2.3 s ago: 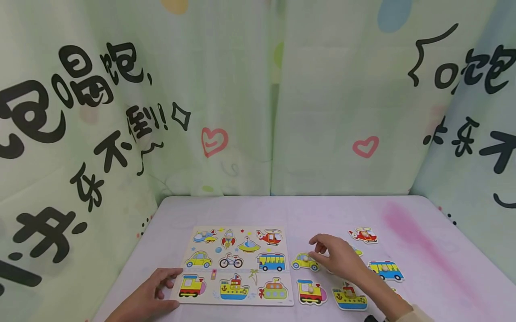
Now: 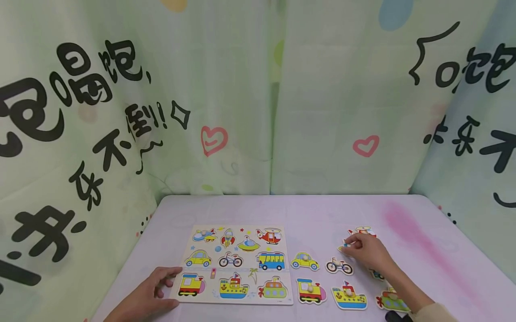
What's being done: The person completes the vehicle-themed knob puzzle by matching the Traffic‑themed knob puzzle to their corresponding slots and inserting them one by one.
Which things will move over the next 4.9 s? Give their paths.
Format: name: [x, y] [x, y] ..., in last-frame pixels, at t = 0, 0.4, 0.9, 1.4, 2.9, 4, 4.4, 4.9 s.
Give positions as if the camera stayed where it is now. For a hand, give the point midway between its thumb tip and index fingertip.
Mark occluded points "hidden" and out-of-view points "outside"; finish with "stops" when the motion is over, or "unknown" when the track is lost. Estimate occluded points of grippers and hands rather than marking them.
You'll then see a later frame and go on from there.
yellow and blue UFO puzzle piece: [348, 249] [348, 249] [348, 248] [347, 246] [313, 253] [288, 258] [278, 255] [269, 254]
right hand: [349, 245] [351, 245] [351, 244] [352, 243] [317, 249] [291, 252] [284, 250] [275, 249]

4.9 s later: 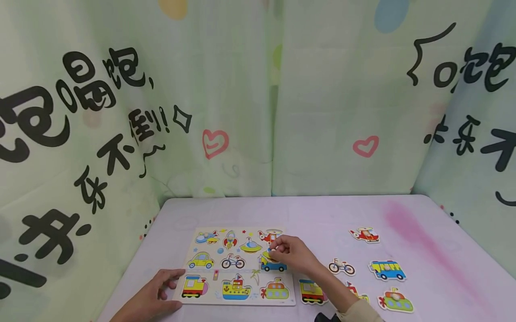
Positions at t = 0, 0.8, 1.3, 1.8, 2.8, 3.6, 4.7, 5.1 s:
yellow and blue UFO puzzle piece: [271, 255] [257, 254] [252, 251] [249, 248] stops
right hand: [277, 250] [263, 249] [257, 247] [255, 245] [255, 243] [262, 241] [282, 238] [293, 239]

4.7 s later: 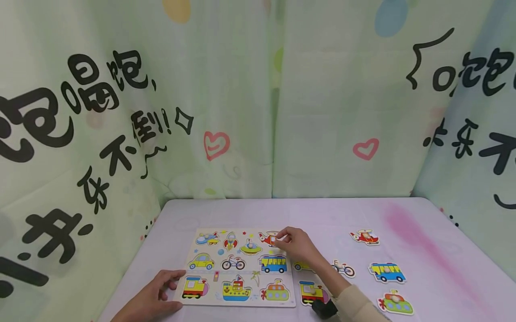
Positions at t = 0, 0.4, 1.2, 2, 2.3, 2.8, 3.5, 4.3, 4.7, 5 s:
right hand: [283, 239] [293, 240] [308, 243] [326, 243] [339, 238] [353, 235] [364, 234] [366, 235] stops

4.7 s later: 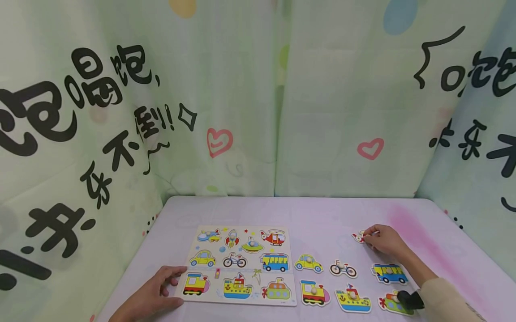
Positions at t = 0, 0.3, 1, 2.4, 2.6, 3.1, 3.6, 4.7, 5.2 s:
red helicopter puzzle piece: [367, 238] [366, 239] [367, 237] [328, 239] [325, 240] [312, 242] [300, 246] [275, 240] [272, 238]
right hand: [370, 236] [371, 237] [371, 236] [333, 238] [328, 239] [316, 241] [305, 244] [283, 240] [279, 237]

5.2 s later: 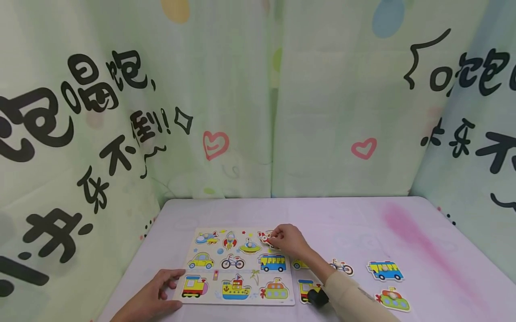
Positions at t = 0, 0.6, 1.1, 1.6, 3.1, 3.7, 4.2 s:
right hand: [277, 238] [274, 236] [274, 236] [277, 235] [300, 255] [308, 259] [309, 259]

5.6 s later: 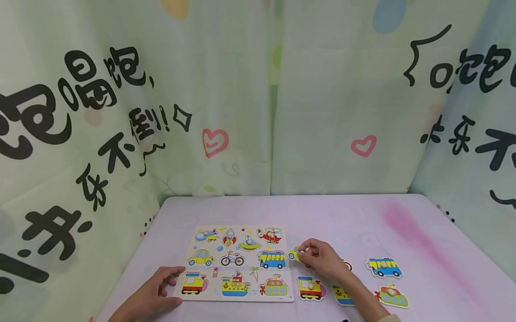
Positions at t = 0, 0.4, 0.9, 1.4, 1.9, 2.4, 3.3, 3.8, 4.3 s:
yellow car puzzle piece: [301, 255] [291, 255] [275, 257] [260, 265] [248, 265] [236, 263] [219, 263] [211, 263] [202, 262]
right hand: [304, 251] [294, 250] [280, 254] [265, 262] [254, 264] [243, 260] [225, 260] [218, 261] [210, 260]

